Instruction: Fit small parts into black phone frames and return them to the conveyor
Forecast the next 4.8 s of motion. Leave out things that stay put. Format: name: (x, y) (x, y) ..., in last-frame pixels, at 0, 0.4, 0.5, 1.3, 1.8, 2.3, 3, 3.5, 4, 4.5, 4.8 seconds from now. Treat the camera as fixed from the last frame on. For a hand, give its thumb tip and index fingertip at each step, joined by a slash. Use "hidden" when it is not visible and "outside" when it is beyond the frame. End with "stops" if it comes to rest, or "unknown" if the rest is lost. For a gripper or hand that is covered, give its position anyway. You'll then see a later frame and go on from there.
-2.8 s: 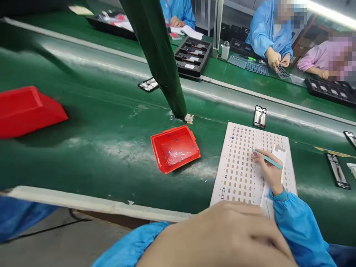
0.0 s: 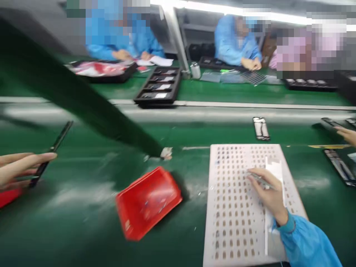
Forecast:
teal tweezers: (261, 180) (265, 176) (272, 179) (248, 210) (243, 211) (242, 215) (251, 225) (263, 188) (244, 164) (255, 161) (263, 172)
black phone frame: hidden hidden outside (220, 185) (219, 184) (219, 187) (220, 189) (220, 189) (221, 187) (230, 176) (233, 209)
small black part: hidden hidden hidden (212, 221) (212, 221) (212, 221) (217, 230) (230, 181) (227, 164) (232, 157) (234, 170)
right hand: (251, 179)/(249, 176) (253, 174)/(254, 169) (260, 174)/(259, 170) (235, 215)/(235, 214) (228, 215)/(229, 216) (227, 219)/(227, 220) (236, 229)/(231, 227) (246, 189)/(248, 183) (233, 165)/(233, 165) (242, 157)/(243, 157) (248, 170)/(249, 169)

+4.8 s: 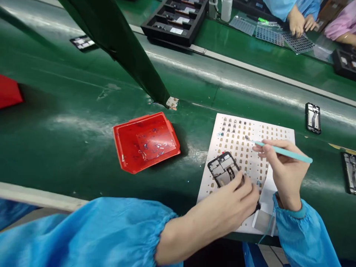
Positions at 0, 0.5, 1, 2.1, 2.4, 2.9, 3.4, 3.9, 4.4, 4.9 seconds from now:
teal tweezers: (281, 151) (257, 177) (254, 177) (257, 175) (257, 174) (257, 172) (256, 171) (256, 171) (263, 171) (268, 170)
black phone frame: (229, 177) (227, 193) (227, 195) stops
small black part: (247, 138) (231, 166) (229, 166) (232, 165) (232, 165) (232, 166) (232, 165) (233, 165) hidden hidden
left hand: (246, 206)/(253, 197) (214, 178)/(219, 178) (215, 171)/(227, 166) (218, 175)/(227, 167) (216, 175)/(226, 168) (217, 174)/(226, 167) (216, 175)/(227, 168) (218, 175)/(228, 166) (220, 175)/(230, 165) (221, 179)/(232, 166)
right hand: (263, 144)/(263, 144) (243, 173)/(240, 172) (242, 173)/(239, 172) (243, 172)/(241, 169) (242, 170)/(242, 169) (243, 168)/(243, 168) (243, 168)/(242, 167) (242, 168)/(241, 168) (251, 167)/(250, 165) (256, 167)/(254, 166)

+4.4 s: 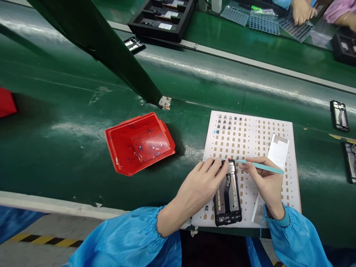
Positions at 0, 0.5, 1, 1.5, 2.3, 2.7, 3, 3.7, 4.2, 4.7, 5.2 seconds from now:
teal tweezers: (260, 166) (265, 164) (306, 148) (303, 150) (304, 151) (295, 170) (255, 165) (253, 163) (252, 170) (250, 172) (250, 176)
black phone frame: (227, 193) (227, 192) (228, 201) (228, 201) (228, 201) (228, 191) stops
left hand: (217, 172)/(227, 162) (218, 177)/(229, 163) (261, 163)/(272, 156) (266, 162)/(276, 152) (268, 163)/(277, 153) (230, 157)/(237, 156) (220, 167)/(227, 161) stops
right hand: (247, 162)/(247, 161) (252, 162)/(251, 161) (297, 142)/(291, 145) (293, 143)/(289, 145) (290, 144)/(290, 145) (271, 167)/(274, 163) (239, 163)/(239, 162) (238, 163)/(239, 162) (239, 169)/(237, 167) (239, 170)/(235, 169) (239, 171)/(233, 170)

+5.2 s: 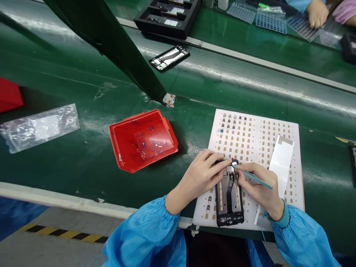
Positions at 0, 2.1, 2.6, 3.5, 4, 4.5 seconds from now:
teal tweezers: (254, 177) hidden hidden (341, 191) (248, 124) (243, 126)
black phone frame: (229, 193) (219, 115) (248, 81) stops
black phone frame: (169, 58) (169, 58) (169, 58) (246, 170) (242, 173) (242, 173)
left hand: (222, 167)/(231, 162) (228, 120)/(220, 77) (234, 73)/(229, 63) (246, 176)/(265, 185) (214, 159)/(225, 145) (214, 158)/(224, 145)

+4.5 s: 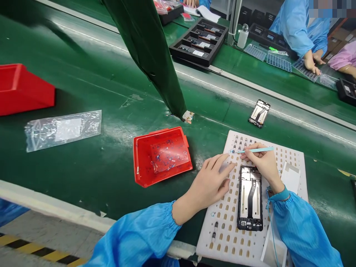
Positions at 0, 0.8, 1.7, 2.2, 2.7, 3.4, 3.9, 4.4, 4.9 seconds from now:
teal tweezers: (255, 151) (263, 164) (274, 188) (285, 190) (283, 174) (280, 172) (280, 173) (292, 175) (311, 183)
small black part: (233, 152) (235, 166) (241, 182) (252, 178) (257, 170) (255, 171) (257, 171) hidden hidden
left hand: (224, 179)/(234, 166) (226, 169)/(233, 164) (238, 179)/(241, 182) (218, 184)/(224, 189) (185, 165)/(188, 165) (241, 174)/(250, 170) (240, 173)/(252, 170) (240, 173)/(253, 168) (245, 173)/(254, 166)
right hand: (243, 149)/(246, 151) (251, 163)/(251, 162) (260, 185)/(259, 184) (268, 182)/(268, 181) (268, 170)/(269, 172) (267, 170)/(267, 171) (268, 169)/(267, 170) (280, 169)/(278, 170) (299, 177)/(295, 176)

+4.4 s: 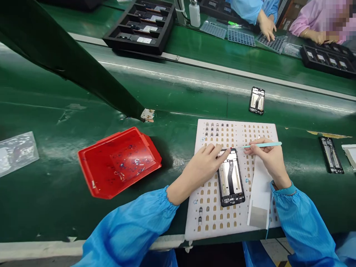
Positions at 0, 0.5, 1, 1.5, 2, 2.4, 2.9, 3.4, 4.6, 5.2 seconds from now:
teal tweezers: (261, 145) (279, 148) (285, 145) (283, 146) (284, 146) (285, 146) (273, 150) (252, 147) (252, 150) (251, 153)
left hand: (216, 157)/(229, 150) (220, 156)/(229, 147) (255, 158)/(261, 151) (255, 158)/(261, 152) (255, 159)/(261, 152) (256, 159)/(262, 151) (230, 147)/(236, 147) (225, 149)/(231, 149) (224, 151)/(226, 153) (224, 151)/(227, 152)
right hand: (249, 143)/(250, 145) (267, 146)/(267, 146) (275, 142)/(274, 143) (274, 141)/(272, 144) (273, 142)/(273, 144) (272, 142)/(273, 144) (258, 149)/(258, 149) (239, 148)/(240, 148) (239, 150)/(240, 150) (239, 153)/(237, 153)

